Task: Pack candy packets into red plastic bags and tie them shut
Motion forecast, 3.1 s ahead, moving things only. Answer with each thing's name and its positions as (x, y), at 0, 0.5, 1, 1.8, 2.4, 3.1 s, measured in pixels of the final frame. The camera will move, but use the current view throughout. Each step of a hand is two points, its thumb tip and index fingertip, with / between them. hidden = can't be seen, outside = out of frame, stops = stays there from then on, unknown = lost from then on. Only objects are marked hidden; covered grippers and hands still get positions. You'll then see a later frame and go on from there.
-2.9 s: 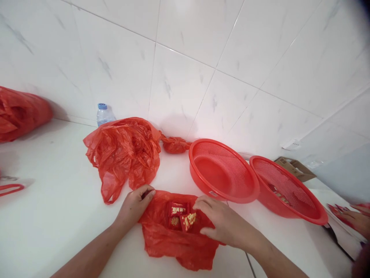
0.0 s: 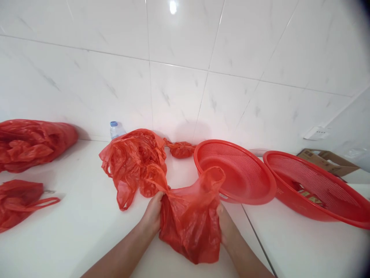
red plastic bag: (191, 220) (184, 222) (184, 227) (181, 231) (189, 233) (182, 233)
left hand: (171, 193)/(170, 192) (173, 194)/(172, 193) (173, 195)/(168, 204) (176, 194)/(173, 203) (189, 222)/(184, 190) (176, 192)/(178, 201)
right hand: (212, 206)/(201, 196) (198, 192)/(191, 194) (192, 198)/(189, 197) (179, 202)/(173, 191) (187, 190)/(189, 210) (202, 192)/(176, 196)

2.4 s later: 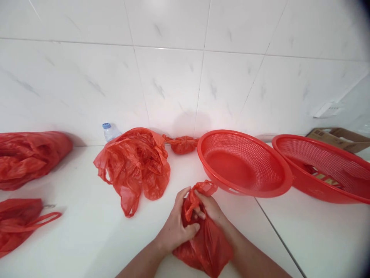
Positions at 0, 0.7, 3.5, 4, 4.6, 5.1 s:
red plastic bag: (202, 238) (195, 241) (215, 251) (134, 256) outside outside
red plastic bag: (129, 185) (129, 185) (129, 185) (129, 185) (129, 185) (131, 160)
left hand: (201, 225)/(191, 189) (182, 193)/(186, 203) (209, 269)/(212, 238) unknown
right hand: (194, 189)/(199, 210) (212, 190)/(183, 198) (200, 192)/(196, 190) (199, 196)/(195, 197) stops

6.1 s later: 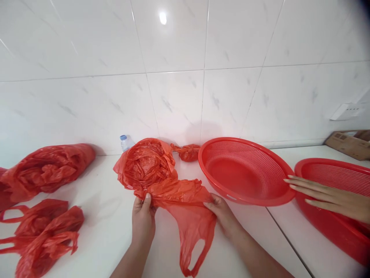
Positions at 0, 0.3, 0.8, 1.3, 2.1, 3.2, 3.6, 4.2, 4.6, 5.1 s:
red plastic bag: (186, 207) (185, 208) (185, 204) (189, 195) (196, 196) (199, 218) (206, 217) (206, 217) (207, 213) (209, 212)
left hand: (151, 193)/(150, 188) (151, 192)/(150, 189) (161, 198)/(162, 202) (166, 200)/(162, 202) (164, 195)/(169, 193) (181, 218)/(185, 206) (190, 228)/(194, 222) (209, 247)/(212, 252) (178, 206)/(170, 190) (174, 201)/(167, 190)
right hand: (204, 201)/(202, 201) (210, 193)/(206, 193) (195, 222)/(195, 215) (228, 192)/(223, 189) (220, 205)/(216, 198) (213, 226)/(208, 214) (216, 201)/(217, 201) (213, 198)/(218, 195) (218, 197)/(218, 188) (302, 261)/(299, 235)

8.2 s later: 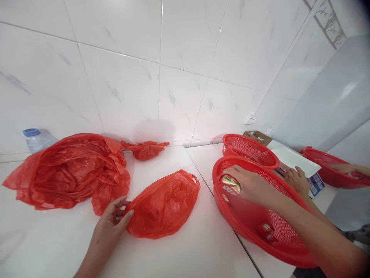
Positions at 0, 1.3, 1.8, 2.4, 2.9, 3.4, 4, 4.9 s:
gold and red candy packets: (231, 184) (164, 203) stops
handful of small red candy packets: (267, 231) (266, 233) (247, 216) (225, 196) (229, 181) (180, 184) (179, 191) (179, 191)
right hand: (232, 183)/(225, 179) (275, 170)/(274, 166) unknown

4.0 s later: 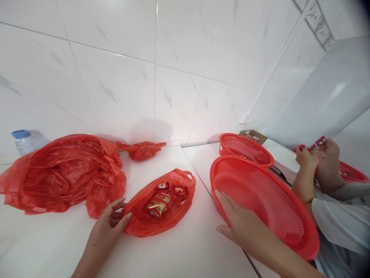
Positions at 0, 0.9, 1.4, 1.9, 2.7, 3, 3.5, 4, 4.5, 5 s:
small red candy packet: hidden hidden hidden (234, 177) (188, 215) (190, 209) (187, 202) (188, 210) (187, 205) (182, 212)
right hand: (224, 223)/(217, 194) (232, 219)/(224, 199) unknown

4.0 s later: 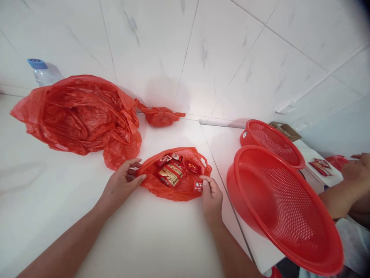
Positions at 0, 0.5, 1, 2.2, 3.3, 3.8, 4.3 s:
red plastic bag: (175, 175) (175, 175) (174, 174) (176, 175) (179, 175) (179, 176) (170, 184)
gold and red candy packets: (171, 174) (171, 174) (171, 174) (184, 172) (179, 174) (167, 170) (167, 170)
small red candy packet: (198, 186) (198, 181) (192, 186) (185, 184) stops
left hand: (145, 174)/(141, 161) (146, 173)/(141, 162) (145, 174)/(141, 162) (144, 175)/(142, 162) (173, 181)/(177, 174) (154, 182)/(143, 164) (140, 182)/(130, 166)
right hand: (205, 181)/(200, 178) (196, 184)/(198, 177) (193, 188)/(191, 183) (198, 168)/(195, 166) (194, 180)/(193, 168) (206, 164)/(218, 152) (195, 170)/(193, 164)

